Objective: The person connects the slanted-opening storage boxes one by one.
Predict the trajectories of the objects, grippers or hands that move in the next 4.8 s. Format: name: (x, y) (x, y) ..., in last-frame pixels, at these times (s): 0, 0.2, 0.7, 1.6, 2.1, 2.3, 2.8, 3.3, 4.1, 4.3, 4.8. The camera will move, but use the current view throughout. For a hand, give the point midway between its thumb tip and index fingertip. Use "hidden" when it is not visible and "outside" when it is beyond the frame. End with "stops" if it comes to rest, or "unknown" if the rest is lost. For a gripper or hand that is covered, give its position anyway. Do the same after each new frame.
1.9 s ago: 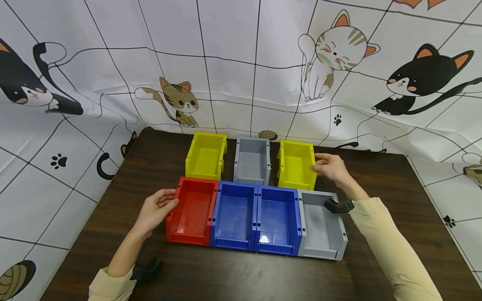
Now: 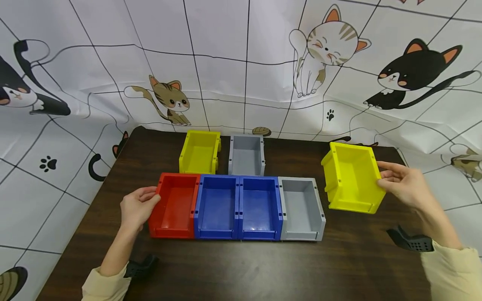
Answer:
yellow storage box: (353, 178) (352, 189) (345, 201) (340, 199) (339, 200) (336, 201) (332, 200) (326, 200) (326, 200) (325, 206) (325, 206)
right hand: (373, 172) (372, 179) (363, 191) (362, 191) (361, 191) (359, 193) (342, 187) (313, 198) (312, 193) (310, 175) (290, 144)

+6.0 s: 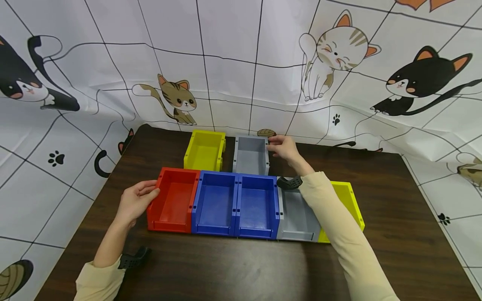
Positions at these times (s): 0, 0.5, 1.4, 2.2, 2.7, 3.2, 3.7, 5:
yellow storage box: (345, 207) (345, 207) (345, 207) (335, 214) (330, 212) (326, 210) stops
gray storage box: (251, 156) (251, 157) (265, 151) (311, 154) (362, 181) (385, 202) (379, 206) (376, 204)
connected row of red, blue and gray boxes: (236, 204) (236, 204) (235, 204) (229, 203) (224, 203) stops
left hand: (157, 184) (157, 184) (157, 185) (152, 184) (145, 183) stops
right hand: (264, 144) (262, 146) (278, 138) (325, 139) (374, 163) (397, 183) (390, 188) (386, 188)

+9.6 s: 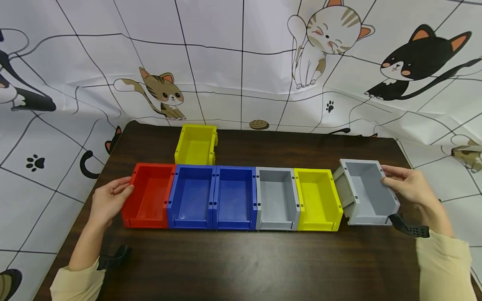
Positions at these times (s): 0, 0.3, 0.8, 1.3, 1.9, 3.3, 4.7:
gray storage box: (366, 192) (367, 193) (366, 193) (364, 193) (362, 193) (356, 198) (357, 205)

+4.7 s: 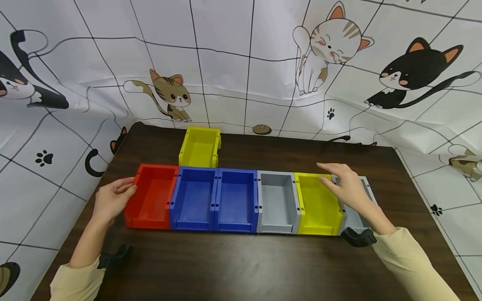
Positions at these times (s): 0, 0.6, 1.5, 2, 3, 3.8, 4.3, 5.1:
yellow storage box: (318, 204) (313, 209) (309, 199) stops
gray storage box: (358, 206) (356, 203) (344, 206) stops
yellow storage box: (200, 148) (200, 148) (200, 148) (199, 149) (205, 142) (249, 133) (302, 147) (386, 173)
connected row of red, blue and gray boxes: (215, 199) (210, 199) (201, 199) stops
left hand: (134, 181) (130, 182) (121, 182) stops
right hand: (315, 171) (261, 145) (216, 144) (211, 142) (219, 134) (264, 120) (318, 131) (405, 159)

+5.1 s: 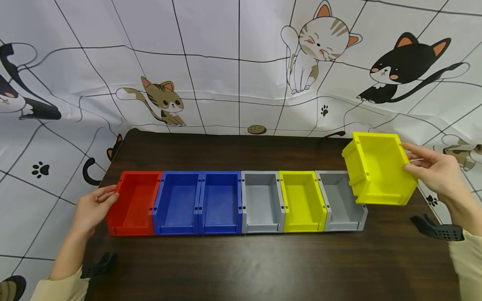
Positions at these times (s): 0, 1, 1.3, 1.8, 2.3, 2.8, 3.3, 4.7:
yellow storage box: (380, 168) (390, 190) (388, 188) (388, 189) (388, 192) (387, 193) (384, 194) (378, 199)
right hand: (398, 153) (404, 175) (402, 173) (402, 174) (397, 177) (396, 179) (368, 183) (357, 191)

